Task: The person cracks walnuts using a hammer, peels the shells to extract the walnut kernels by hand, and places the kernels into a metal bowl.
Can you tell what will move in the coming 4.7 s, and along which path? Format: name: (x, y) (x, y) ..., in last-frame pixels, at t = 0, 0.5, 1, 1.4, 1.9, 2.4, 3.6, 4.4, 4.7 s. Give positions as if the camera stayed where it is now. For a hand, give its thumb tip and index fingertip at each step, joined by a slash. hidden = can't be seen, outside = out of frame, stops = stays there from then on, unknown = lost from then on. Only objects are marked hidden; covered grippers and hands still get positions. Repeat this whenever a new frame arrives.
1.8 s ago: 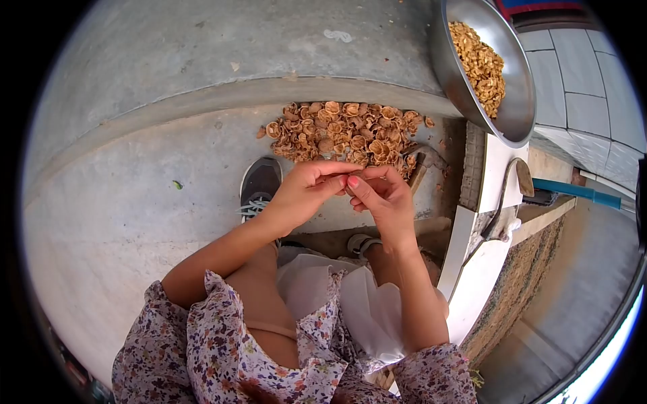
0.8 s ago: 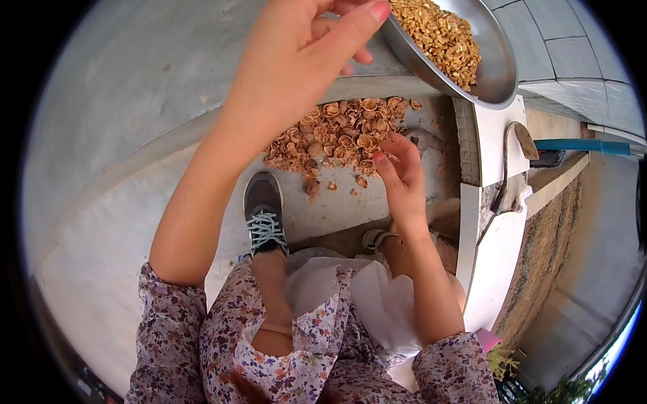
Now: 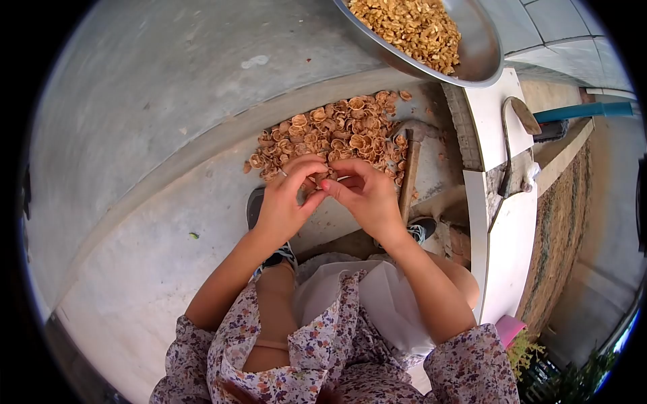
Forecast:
cracked walnut half: (320, 179) (322, 182) (319, 188) (321, 183) (329, 182) (334, 178) (316, 177) (322, 174) (320, 180)
left hand: (326, 187)/(323, 165) (319, 188)/(324, 162) (311, 199)/(331, 173) (312, 189)/(330, 169) (316, 184)/(323, 174) (315, 171)/(312, 153) (313, 181)/(318, 162) (321, 186)/(318, 160) (314, 188)/(315, 168)

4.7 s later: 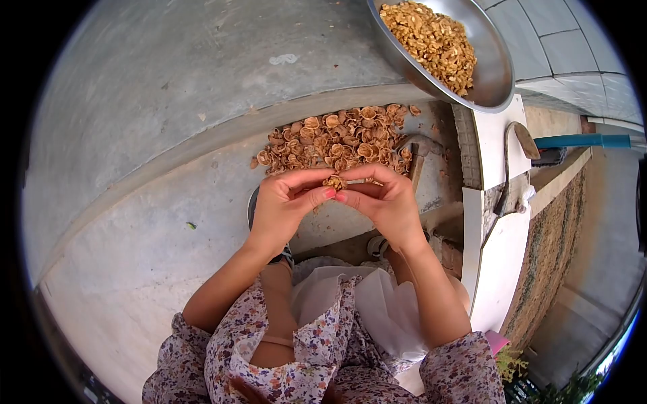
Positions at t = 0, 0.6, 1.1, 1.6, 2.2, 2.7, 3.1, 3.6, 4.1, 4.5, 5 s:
cracked walnut half: (335, 183) (330, 179) (326, 176) (335, 181) (340, 180) (370, 167) (360, 175) hidden hidden hidden hidden
whole brown walnut: hidden hidden hidden hidden hidden hidden hidden (319, 183) (345, 175) (292, 169) (322, 178)
left hand: (329, 190)/(330, 171) (327, 180)/(330, 166) (319, 179)/(322, 166) (328, 183)/(331, 164) (325, 186)/(334, 169) (323, 182)/(324, 163) (332, 181)/(325, 140) (312, 206)/(320, 190) (344, 196)/(343, 159) (303, 171)/(300, 153) (325, 189)/(326, 174)
right hand: (343, 193)/(344, 175) (334, 189)/(341, 171) (351, 175)/(370, 137) (334, 195)/(339, 167) (346, 193)/(347, 160) (362, 176)/(358, 155) (349, 173)/(346, 160) (457, 138)/(473, 111) (345, 190)/(350, 165) (388, 179)/(400, 159) (406, 176)/(422, 178)

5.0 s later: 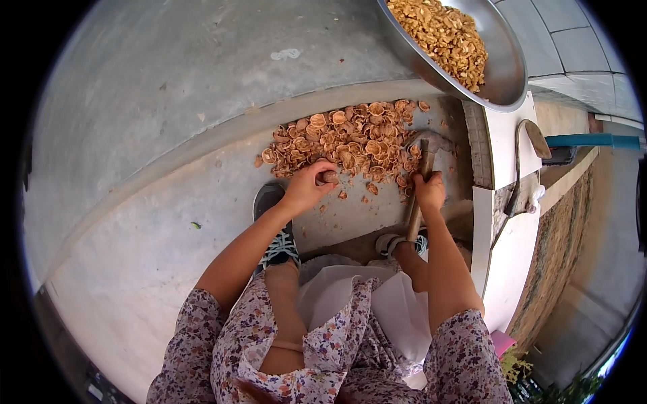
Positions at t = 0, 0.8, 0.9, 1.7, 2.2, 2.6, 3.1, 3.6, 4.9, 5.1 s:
claw hammer with wooden handle: (424, 176) (346, 211) (353, 215) (411, 167) (420, 155) stops
whole brown walnut: (329, 177) (321, 179) (326, 178) (326, 167) (390, 182) (405, 174) (387, 183) (375, 181) (380, 181) (379, 185)
left hand: (331, 188)/(332, 173) (326, 188)/(324, 170) (327, 188)/(324, 169) (334, 180)/(331, 152) (392, 192)/(396, 157) (389, 157)/(404, 150) (380, 166)/(384, 171) (365, 161)/(369, 165) (366, 173)/(374, 164) (372, 181)/(375, 172)
right hand: (415, 173)/(432, 175) (335, 220)/(346, 230) (340, 221)/(348, 224) (396, 173)/(420, 147) (393, 202)/(406, 178) (410, 191)/(421, 155) (391, 202)/(393, 170) (380, 196)/(386, 163) (385, 198)/(387, 163) (379, 202)/(378, 167)

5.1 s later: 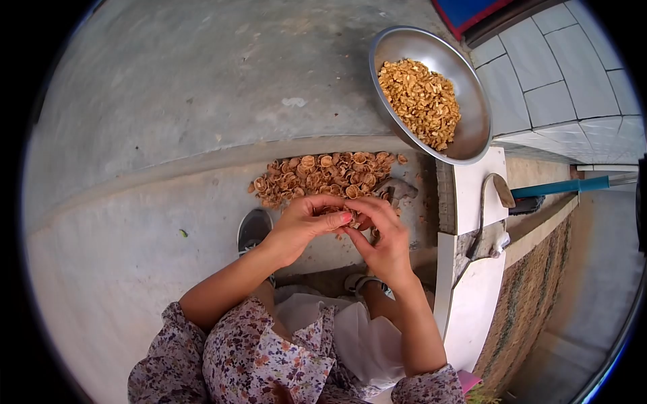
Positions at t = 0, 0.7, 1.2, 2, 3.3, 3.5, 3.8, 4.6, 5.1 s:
whole brown walnut: (350, 217) (350, 219) (349, 223) (352, 215) (329, 211) (328, 218) (320, 209) (307, 215) (305, 214)
left hand: (345, 213)/(349, 207) (343, 211)/(351, 205) (349, 224)/(349, 215) (346, 217)/(348, 210) (318, 207)/(325, 207) (321, 214)/(326, 212) (312, 202)/(315, 205) (300, 195)/(307, 194) (296, 192)/(309, 194)
right hand: (348, 230)/(350, 202) (354, 226)/(355, 205) (346, 236)/(350, 210) (348, 228)/(355, 202) (324, 223)/(338, 205) (325, 227)/(337, 210) (328, 225)/(339, 200) (317, 221)/(321, 208) (317, 221)/(323, 219)

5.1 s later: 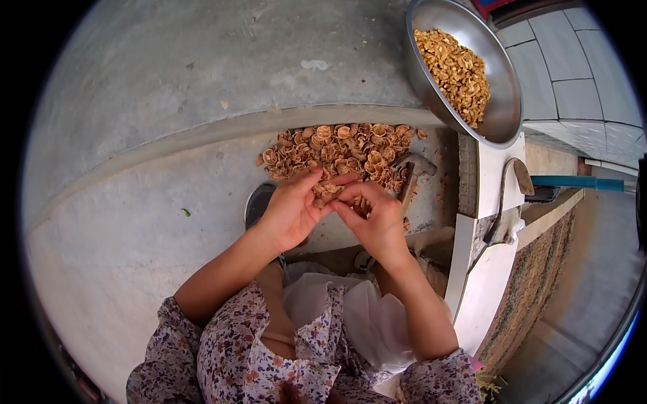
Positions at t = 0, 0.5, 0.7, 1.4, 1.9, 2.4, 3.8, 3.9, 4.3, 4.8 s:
broken walnut half: (302, 240) (302, 240) (302, 240) (318, 225) (330, 215) (336, 210) (333, 207) (332, 206) (327, 207) (361, 188)
left hand: (317, 167)/(331, 169) (315, 161)/(328, 167) (311, 169)/(322, 165) (304, 236)/(311, 228) (324, 225)/(324, 207) (330, 225)/(335, 196) (330, 205)/(331, 200) (328, 205)/(329, 202) (322, 195)/(321, 197) (329, 164)/(338, 183)
right hand: (340, 200)/(347, 198) (518, 117)/(527, 104) (372, 207)/(378, 187) (358, 225)/(361, 208) (342, 230)/(348, 208) (341, 224)/(344, 201) (329, 215)/(335, 198) (333, 215)/(338, 198) (330, 219)/(334, 199) (354, 194)/(364, 176)

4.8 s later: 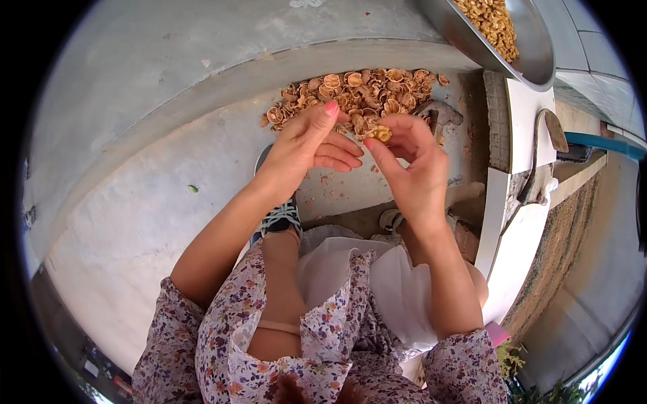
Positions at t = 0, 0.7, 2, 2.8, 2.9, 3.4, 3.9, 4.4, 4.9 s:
left hand: (337, 109)/(350, 132) (314, 185)/(314, 180) (299, 130)/(301, 126) (297, 132)/(298, 128) (296, 132)/(297, 128) (282, 117)/(283, 114) unknown
right hand: (372, 143)/(382, 121) (514, 154)/(536, 126) (434, 171)/(439, 147) (434, 172)/(439, 147) (434, 173)/(438, 148) (441, 171)/(445, 146) (470, 159)/(474, 142) (559, 188)/(551, 175) (457, 306)/(446, 307)

